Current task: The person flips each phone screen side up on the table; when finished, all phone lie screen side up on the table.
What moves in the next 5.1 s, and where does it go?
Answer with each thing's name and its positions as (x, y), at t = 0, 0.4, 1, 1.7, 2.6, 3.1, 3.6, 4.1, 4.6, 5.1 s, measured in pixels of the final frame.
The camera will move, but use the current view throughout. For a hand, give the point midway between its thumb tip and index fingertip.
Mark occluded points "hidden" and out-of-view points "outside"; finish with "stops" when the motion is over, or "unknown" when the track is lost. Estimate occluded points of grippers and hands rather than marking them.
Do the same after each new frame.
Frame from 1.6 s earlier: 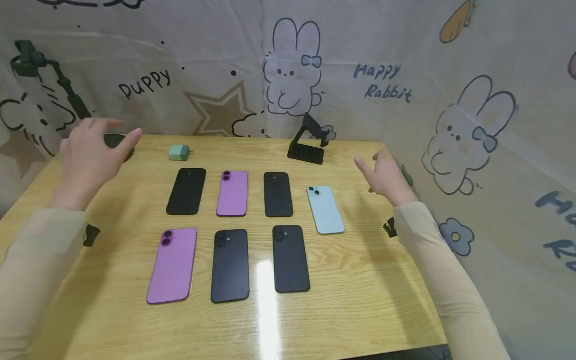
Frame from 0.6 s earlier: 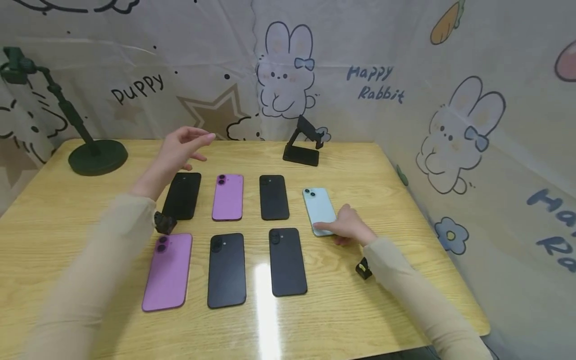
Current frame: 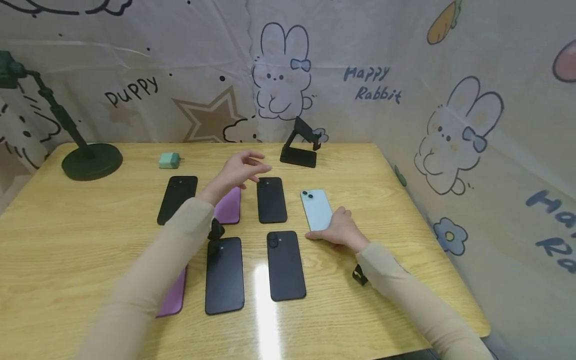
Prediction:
left hand: (268, 162) (291, 180) (300, 191) (304, 195) (310, 186) (311, 185) (310, 183) stops

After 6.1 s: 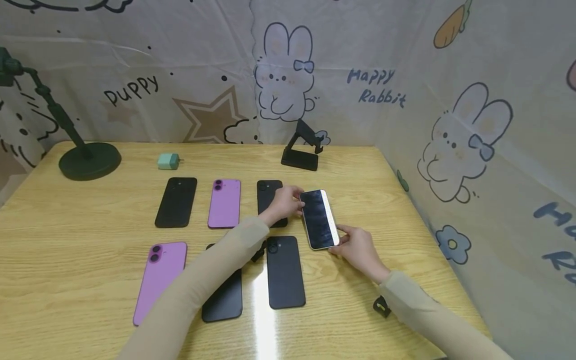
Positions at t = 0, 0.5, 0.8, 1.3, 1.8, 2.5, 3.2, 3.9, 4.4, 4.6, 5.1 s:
left hand: (303, 197) (306, 200) (305, 203) (306, 201) (305, 203) (305, 203) (295, 190) (265, 185) stops
right hand: (331, 234) (329, 239) (328, 239) (330, 238) (329, 242) (329, 240) (304, 220) (278, 219) (273, 222) stops

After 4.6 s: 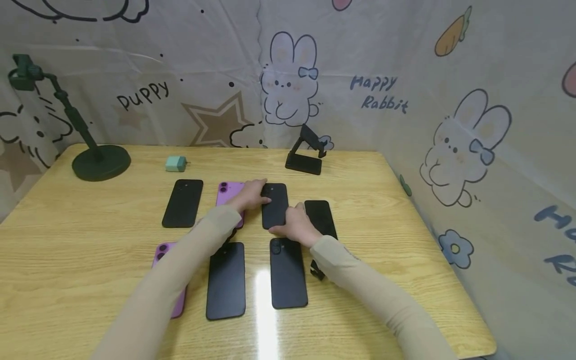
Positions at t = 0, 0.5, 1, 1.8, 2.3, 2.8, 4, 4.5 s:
left hand: (269, 188) (269, 186) (270, 183) (274, 176) (275, 172) (278, 175) (275, 180) (272, 182)
right hand: (277, 226) (278, 224) (274, 224) (279, 226) (278, 218) (284, 215) stops

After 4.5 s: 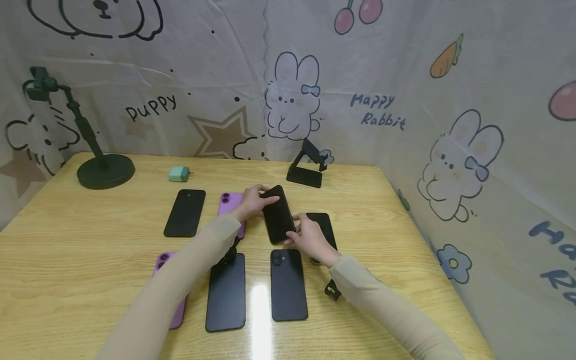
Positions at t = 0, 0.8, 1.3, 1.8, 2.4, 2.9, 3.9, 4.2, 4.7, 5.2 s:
left hand: (274, 193) (264, 193) (264, 198) (265, 200) (266, 199) (264, 200) (262, 199) (251, 188) (233, 191) (234, 196)
right hand: (288, 225) (287, 230) (285, 238) (285, 238) (286, 239) (287, 236) (282, 229) (260, 232) (236, 241) (237, 239)

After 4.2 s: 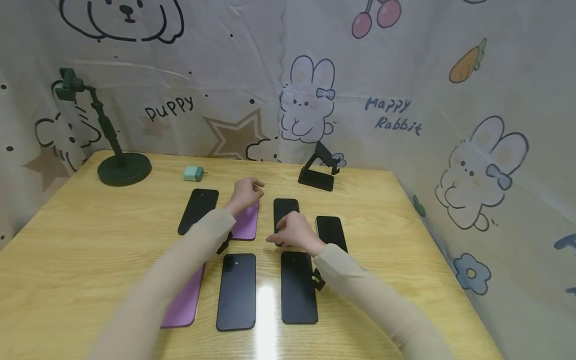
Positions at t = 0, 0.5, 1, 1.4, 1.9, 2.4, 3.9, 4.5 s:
left hand: (264, 189) (245, 192) (246, 196) (244, 200) (239, 203) (237, 201) (246, 187) (245, 183)
right hand: (271, 233) (248, 241) (249, 239) (247, 236) (248, 238) (248, 240) (249, 235) (249, 230)

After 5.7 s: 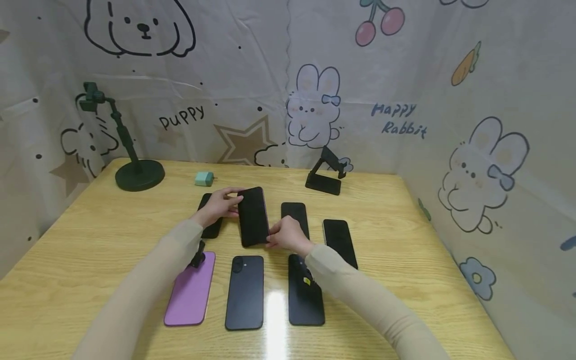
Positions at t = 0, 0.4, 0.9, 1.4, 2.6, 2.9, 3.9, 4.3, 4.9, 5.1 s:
left hand: (243, 193) (242, 196) (245, 197) (246, 202) (247, 207) (247, 207) (229, 197) (216, 194) stops
right hand: (267, 235) (267, 239) (265, 246) (268, 247) (268, 247) (268, 248) (259, 243) (230, 238) (223, 239) (223, 241)

